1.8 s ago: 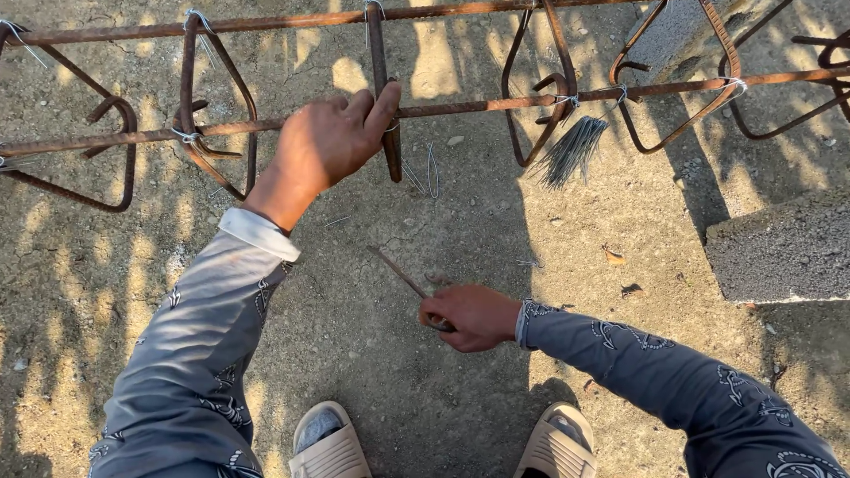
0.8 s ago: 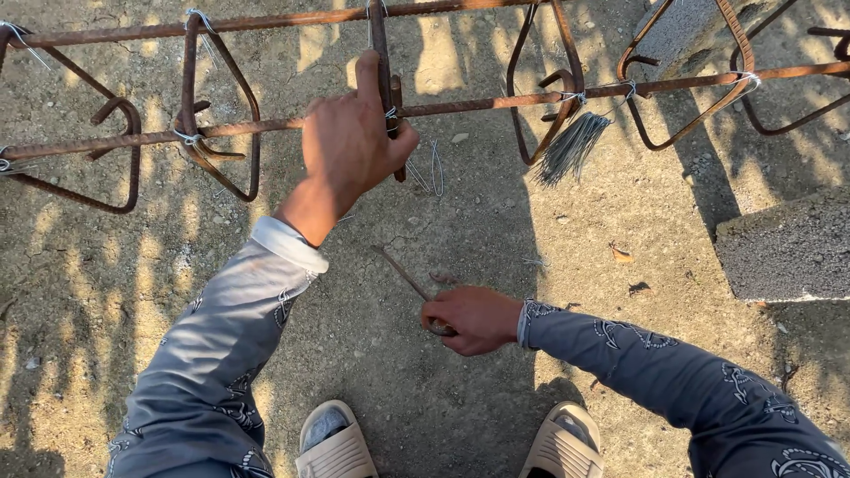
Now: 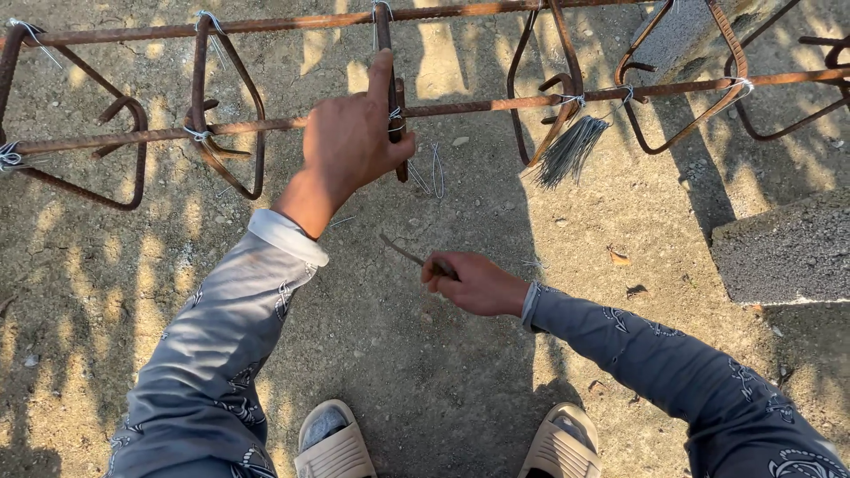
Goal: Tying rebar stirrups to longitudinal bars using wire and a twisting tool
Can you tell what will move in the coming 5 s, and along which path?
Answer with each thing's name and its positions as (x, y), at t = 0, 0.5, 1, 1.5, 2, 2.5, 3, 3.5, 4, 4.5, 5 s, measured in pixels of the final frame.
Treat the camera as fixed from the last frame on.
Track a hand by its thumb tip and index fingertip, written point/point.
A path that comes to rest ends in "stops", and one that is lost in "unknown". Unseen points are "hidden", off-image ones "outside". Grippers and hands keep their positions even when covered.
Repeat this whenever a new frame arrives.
metal wire-twisting hook with loop handle: (418, 260) (419, 249) (421, 238) (403, 230) (406, 216) (431, 176) (433, 170) (441, 151) (430, 150) (427, 182) (426, 198)
left hand: (408, 126)/(373, 47) (401, 129)/(375, 47) (401, 132)/(377, 46) (400, 125)/(375, 46) (397, 127)/(376, 44) (395, 125)/(376, 45) (399, 127)/(377, 46) (398, 127)/(377, 48) (399, 127)/(376, 44) (399, 125)/(374, 45) (406, 130)/(389, 53)
right hand: (444, 285)/(428, 284) (434, 271)/(426, 269) (444, 263)/(429, 254) (433, 264)/(417, 254) (440, 256)/(419, 243) (440, 236)/(435, 211) (450, 231)/(441, 209) (462, 236)/(448, 207) (463, 238)/(445, 211) (455, 241)/(445, 221) (451, 249)/(440, 222)

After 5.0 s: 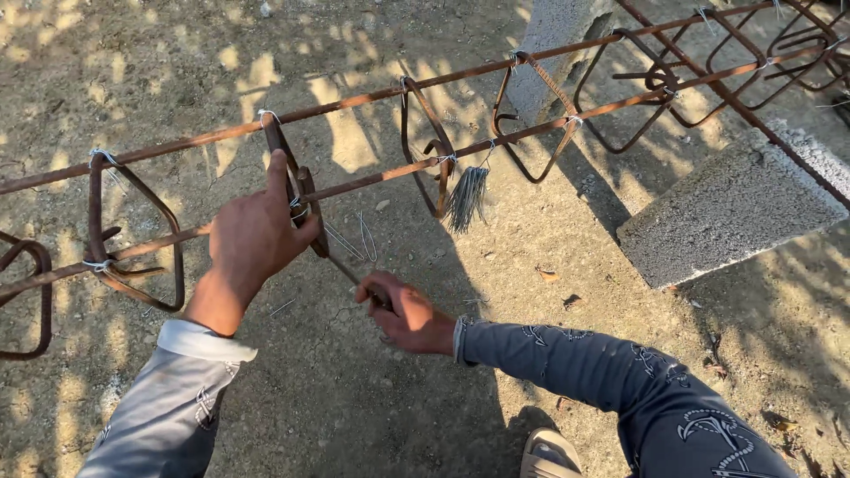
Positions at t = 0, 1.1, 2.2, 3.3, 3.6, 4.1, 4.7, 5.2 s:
metal wire-twisting hook with loop handle: (345, 271) (383, 340) (372, 367) (371, 376) (371, 378) (390, 286) (437, 304) (463, 270)
left hand: (308, 216)/(278, 157) (366, 207)/(325, 222) (367, 211)/(329, 214) (367, 213)/(330, 216) (367, 214)/(329, 219) (359, 208)/(329, 202) (310, 216)/(300, 199) (294, 223)/(282, 203)
right hand: (380, 312)/(363, 289) (380, 362)/(385, 355) (372, 389)/(383, 376) (371, 396)/(383, 382) (371, 398)/(381, 384) (389, 307)/(381, 296) (473, 311)/(459, 307) (533, 300)/(518, 292)

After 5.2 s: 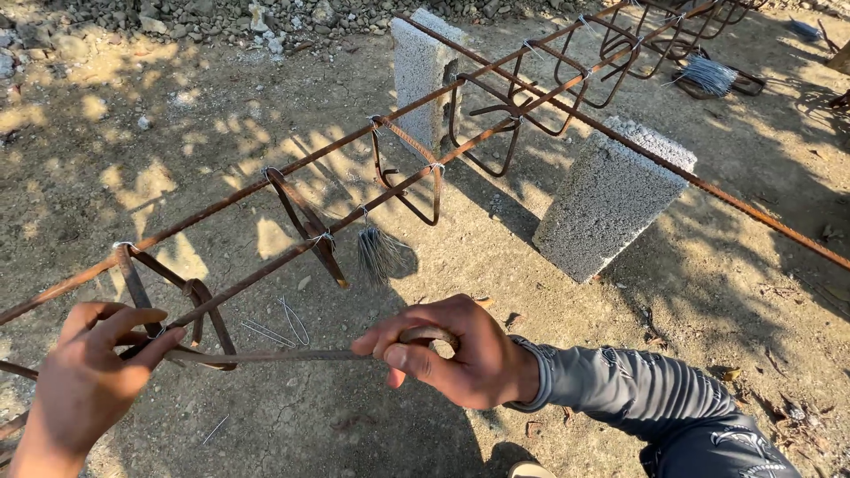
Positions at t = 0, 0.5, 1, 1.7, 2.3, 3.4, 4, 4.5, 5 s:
metal wire-twisting hook with loop handle: (319, 355) (295, 328) (296, 355) (323, 321) (327, 335) (294, 403) (294, 412) (292, 393) (294, 380)
left hand: (175, 340)/(157, 323) (167, 350)/(155, 325) (179, 368)/(171, 315) (179, 352)/(170, 300) (185, 346)/(170, 306) (190, 355)/(188, 306) (193, 343)/(184, 304) (200, 348)/(182, 302) (186, 357)/(186, 297)
right hand: (396, 361)/(381, 357) (385, 352)/(376, 349) (375, 365)/(369, 362) (403, 275)/(392, 292) (422, 339)/(407, 334) (388, 468)/(358, 461) outside outside/(327, 432) (368, 451)/(322, 420)

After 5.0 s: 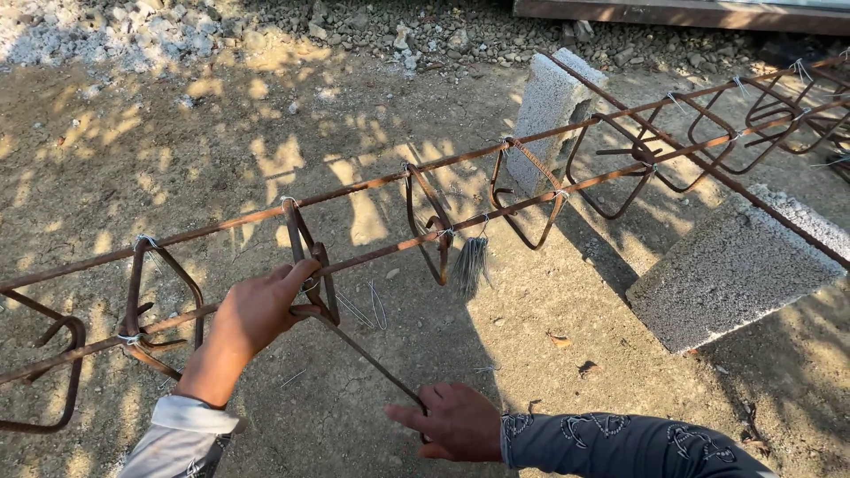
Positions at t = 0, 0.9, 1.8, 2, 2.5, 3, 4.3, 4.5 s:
metal wire-twisting hook with loop handle: (375, 364) (386, 356) (376, 375) (373, 393) (351, 399) (361, 393) (370, 369) (369, 368)
left hand: (297, 317)/(310, 266) (316, 322)/(314, 258) (308, 331)/(313, 260) (302, 325)/(313, 263) (304, 329)/(326, 260) (308, 330)/(323, 261) (324, 320)/(322, 266) (324, 321)/(322, 267)
right hand: (424, 452)/(391, 408) (423, 391)/(432, 383) (401, 431)/(412, 415) (403, 447)/(397, 455) (386, 462)/(378, 475) (397, 457)/(398, 466) (404, 431)/(417, 430) (404, 431)/(418, 430)

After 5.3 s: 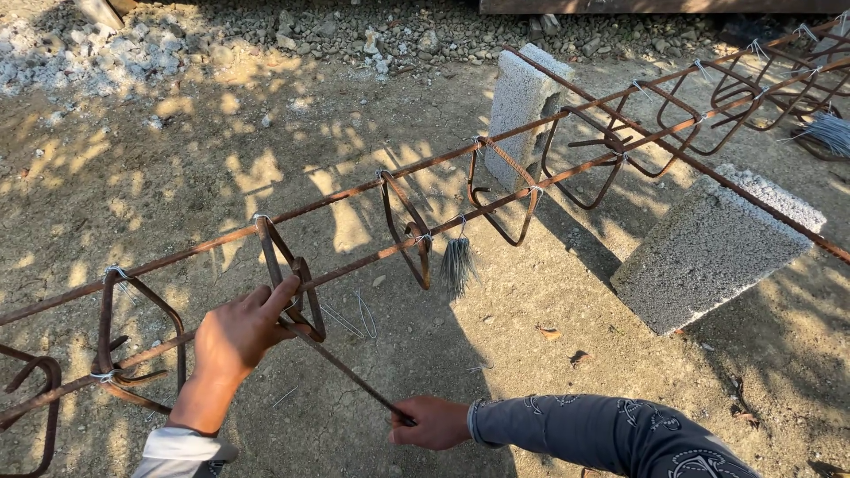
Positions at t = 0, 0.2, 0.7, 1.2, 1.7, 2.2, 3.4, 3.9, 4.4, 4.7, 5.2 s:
metal wire-twisting hook with loop handle: (353, 377) (354, 376) (356, 378) (361, 388) (354, 402) (350, 403) hidden (437, 462) (498, 341) (474, 360) (427, 378)
left hand: (301, 335)/(292, 278) (303, 335)/(293, 277) (304, 335)/(293, 276) (303, 335)/(293, 277) (305, 335)/(292, 273) (297, 314)/(289, 275) (302, 295)/(286, 279) (294, 300)/(283, 283) (295, 297)/(282, 282) (297, 293)/(284, 279) (289, 291)/(277, 271)
right hand: (391, 436)/(407, 435) (393, 437)/(407, 435) (393, 438)/(408, 434) (392, 410)/(413, 451) (391, 434)/outside (390, 430)/(403, 475) unknown

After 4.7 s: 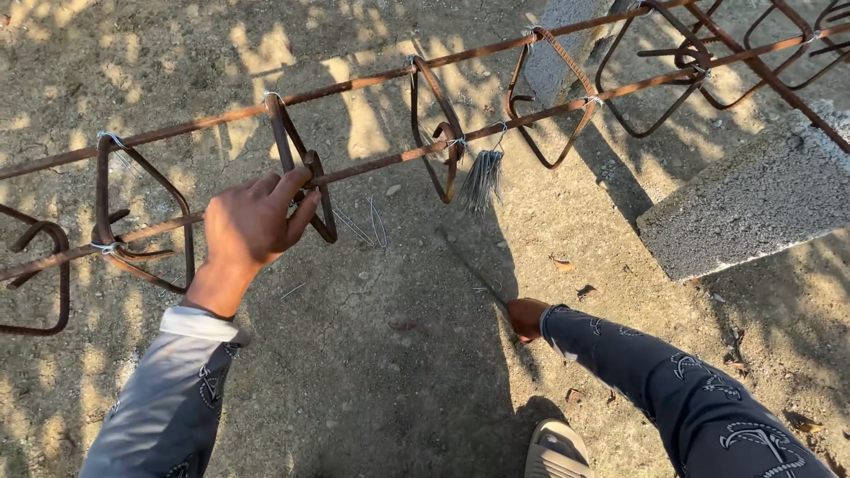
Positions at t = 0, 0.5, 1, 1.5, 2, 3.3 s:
metal wire-twisting hook with loop handle: (486, 285) (439, 297) (443, 281) (428, 282) (371, 313) (298, 310)
left hand: (318, 194)/(304, 176) (309, 191)/(296, 167) (318, 197)/(303, 182) (321, 217)/(307, 170) (220, 275)/(160, 257) (139, 256)/(141, 278)
right hand: (518, 324)/(530, 321) (484, 315)/(487, 313) (479, 318)/(487, 320) (463, 318)/(470, 323) (430, 361)/(413, 327) (385, 347)/(375, 357)

